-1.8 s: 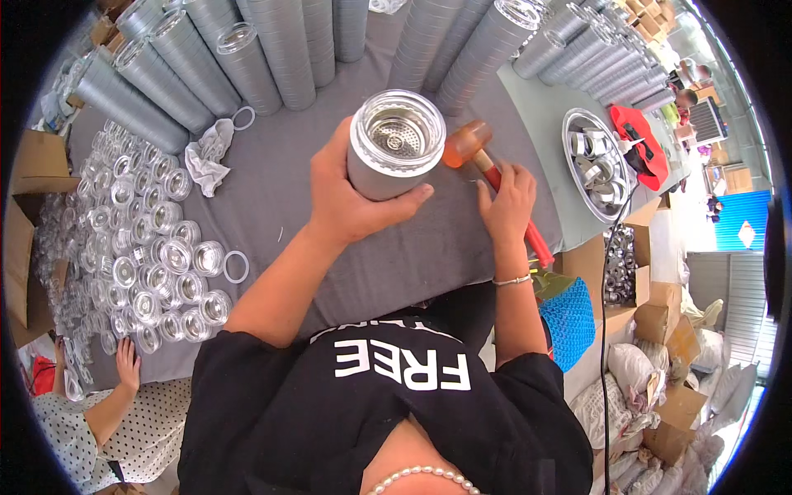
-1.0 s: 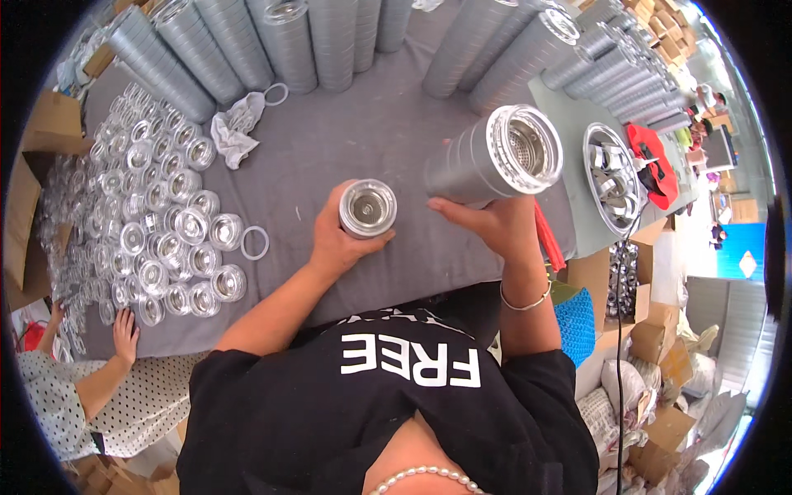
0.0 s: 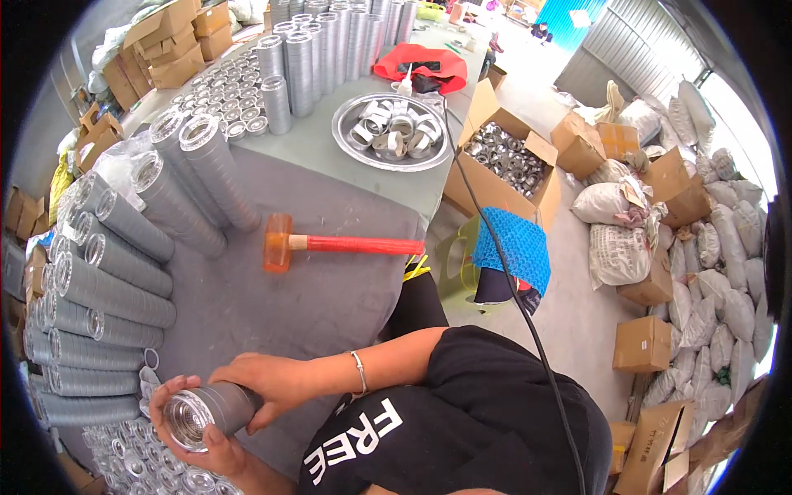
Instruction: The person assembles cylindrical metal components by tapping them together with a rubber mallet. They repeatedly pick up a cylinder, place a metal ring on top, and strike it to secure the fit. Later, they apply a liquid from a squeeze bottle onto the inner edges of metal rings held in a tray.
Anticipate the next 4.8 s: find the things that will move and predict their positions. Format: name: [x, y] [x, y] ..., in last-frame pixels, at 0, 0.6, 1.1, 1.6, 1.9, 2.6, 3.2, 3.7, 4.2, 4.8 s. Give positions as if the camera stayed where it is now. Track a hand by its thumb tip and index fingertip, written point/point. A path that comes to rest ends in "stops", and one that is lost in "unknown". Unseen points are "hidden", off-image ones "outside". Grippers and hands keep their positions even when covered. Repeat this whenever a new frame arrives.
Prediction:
orange rubber mallet with red handle: [325, 244] [325, 244] [325, 244] [325, 244] [325, 244] [325, 244] [275, 249] outside hidden [247, 271]
tall stack of silver ringed lids: [217, 412] [215, 409] [215, 408] [215, 409] [216, 410] [216, 410] [212, 394] [225, 379] [213, 391] [213, 387]
left hand: [210, 429]/[159, 381] [207, 424]/[159, 381] [207, 423]/[161, 379] [207, 425]/[158, 381] [208, 426]/[161, 381] [216, 429]/[162, 383] [248, 394]/[184, 364] [255, 381]/[199, 351] [244, 393]/[188, 362] [248, 390]/[185, 357]
right hand: [260, 432]/[214, 386] [259, 429]/[217, 385] [258, 430]/[217, 380] [259, 430]/[215, 381] [258, 429]/[216, 380] [276, 360]/[256, 335] [311, 243]/[313, 231] [202, 406]/[199, 352] [150, 290]/[188, 255] [295, 254]/[301, 232]

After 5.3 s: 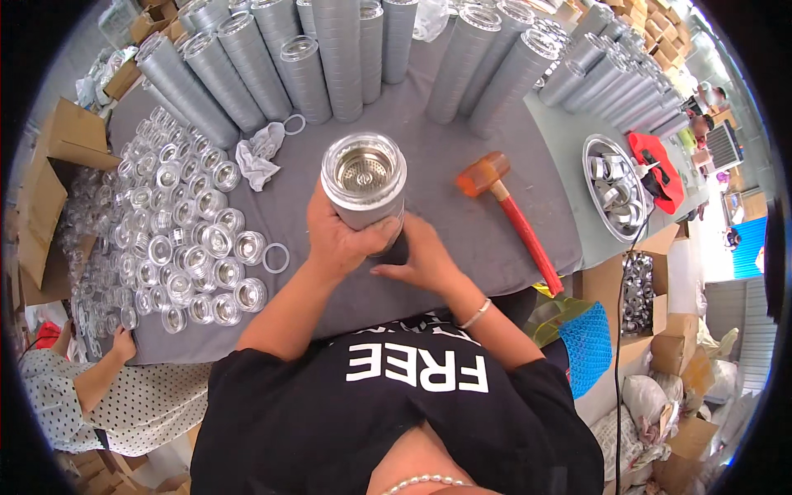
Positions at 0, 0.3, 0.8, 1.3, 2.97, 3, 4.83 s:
orange rubber mallet with red handle: [507, 205] [507, 205] [507, 205] [507, 205] [540, 168] [531, 175] [519, 210]
tall stack of silver ringed lids: [369, 198] [315, 179] [458, 194] [375, 196] [377, 199] [382, 198] [403, 56]
left hand: [394, 222]/[365, 158] [347, 207]/[317, 137] [400, 259]/[370, 207] [413, 235]/[379, 137] [411, 230]/[376, 164] [413, 231]/[378, 167] [409, 15]/[400, 5]
right hand: [378, 270]/[386, 215] [383, 257]/[394, 218] [425, 247]/[435, 186] [413, 236]/[423, 177] [526, 190]/[541, 173] [526, 191]/[541, 176] [383, 132]/[407, 114]

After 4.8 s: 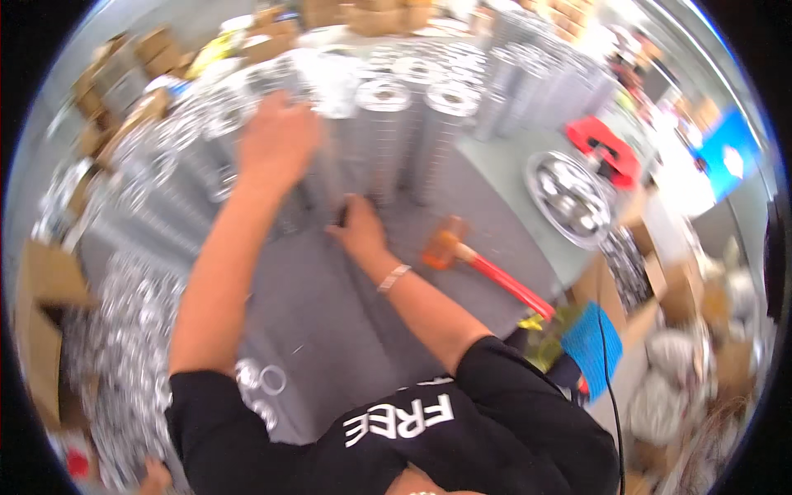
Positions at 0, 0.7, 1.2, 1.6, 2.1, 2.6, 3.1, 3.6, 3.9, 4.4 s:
orange rubber mallet with red handle: [480, 264] [480, 264] [480, 264] [480, 264] [477, 264] [522, 257] [571, 165] [524, 206] [480, 275] [485, 257]
tall stack of silver ringed lids: [382, 142] [382, 142] [382, 142] [365, 140] [380, 176] [403, 253] [405, 252] [418, 252] [395, 240] [387, 257]
left hand: [311, 118]/[300, 109] [352, 199]/[353, 181] [396, 247]/[372, 208] [388, 198]/[352, 179] [393, 238]/[367, 218] [404, 310]/[381, 278] [444, 282]/[388, 207] [454, 271]/[415, 219] [436, 262]/[394, 213] [413, 264]/[374, 213]
right hand: [329, 232]/[345, 205] [342, 253]/[344, 240] [485, 310]/[486, 321] [501, 299]/[504, 306] [481, 285]/[494, 260] [526, 258]/[514, 243] [556, 191]/[538, 171] [530, 221]/[544, 199] [492, 276]/[500, 238] [467, 265]/[475, 236]

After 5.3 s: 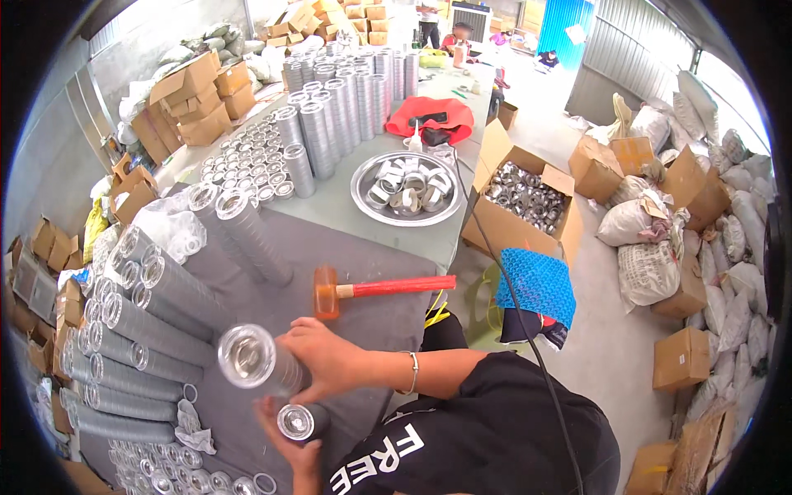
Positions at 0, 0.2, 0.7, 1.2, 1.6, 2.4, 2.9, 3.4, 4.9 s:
orange rubber mallet with red handle: [369, 288] [369, 288] [369, 288] [369, 289] [303, 298] [261, 396] [210, 336] [248, 425] [354, 294]
tall stack of silver ringed lids: [266, 365] [262, 407] [289, 391] [305, 404] [314, 424] [269, 436] [193, 449] [189, 476] [243, 312]
left hand: [309, 435]/[256, 402] [232, 463]/[174, 398] [256, 432]/[222, 393] [261, 433]/[210, 391] [278, 432]/[218, 387] [265, 436]/[209, 417] [305, 422]/[249, 389] [305, 408]/[248, 385] [338, 350]/[298, 323]
right hand: [298, 401]/[273, 350] [297, 440]/[258, 394] [309, 441]/[273, 403] [349, 303]/[351, 284] [297, 324]/[285, 293] [269, 431]/[262, 394] [245, 370]/[237, 325] [277, 414]/[251, 383] [328, 354]/[313, 320]

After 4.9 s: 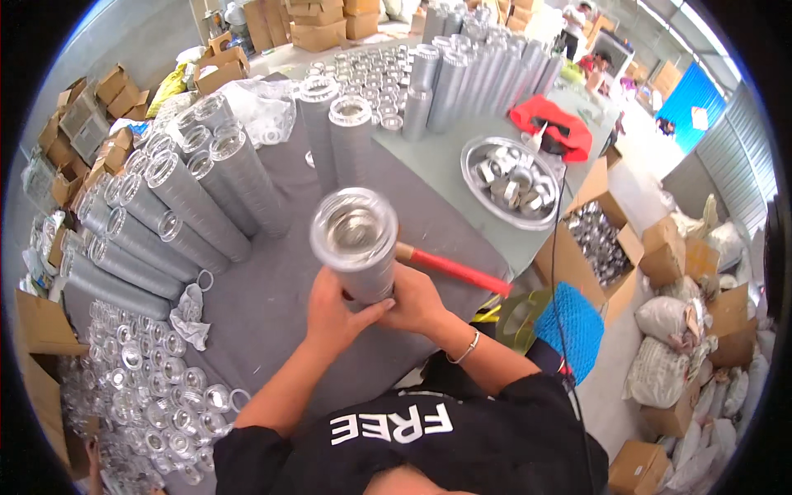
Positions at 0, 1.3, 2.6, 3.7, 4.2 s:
orange rubber mallet with red handle: [427, 259] [427, 259] [427, 259] [372, 93] [472, 222]
tall stack of silver ringed lids: [359, 247] [448, 98] [437, 103] stops
tall stack of silver ringed lids: [351, 142] [351, 142] [337, 275] [342, 305] [345, 306]
left hand: [387, 309]/[358, 264] [332, 301]/[317, 279] [360, 285]/[323, 215] [379, 326]/[345, 271] [379, 322]/[341, 265]
right hand: [371, 308]/[374, 267] [424, 147]/[446, 140] [363, 331]/[352, 297] [364, 211]/[369, 176] [482, 255]/[492, 239]

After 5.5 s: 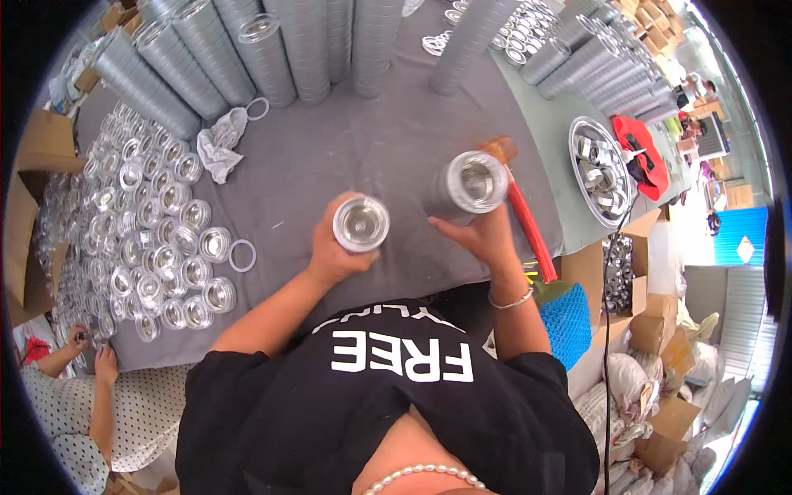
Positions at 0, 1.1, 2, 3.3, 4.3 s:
orange rubber mallet with red handle: [515, 198] [512, 164] [616, 179] [476, 185] [476, 185]
tall stack of silver ringed lids: [465, 192] [388, 214] [386, 210] [362, 190] [554, 76]
left hand: [379, 254]/[358, 195] [431, 262]/[401, 166] [423, 251]/[395, 164] [348, 63]/[384, 62] [593, 62]/[578, 32]
right hand: [433, 223]/[452, 180] [510, 174]/[514, 170] [569, 225]/[574, 158] [371, 301]/[358, 244] [516, 117]/[539, 111]

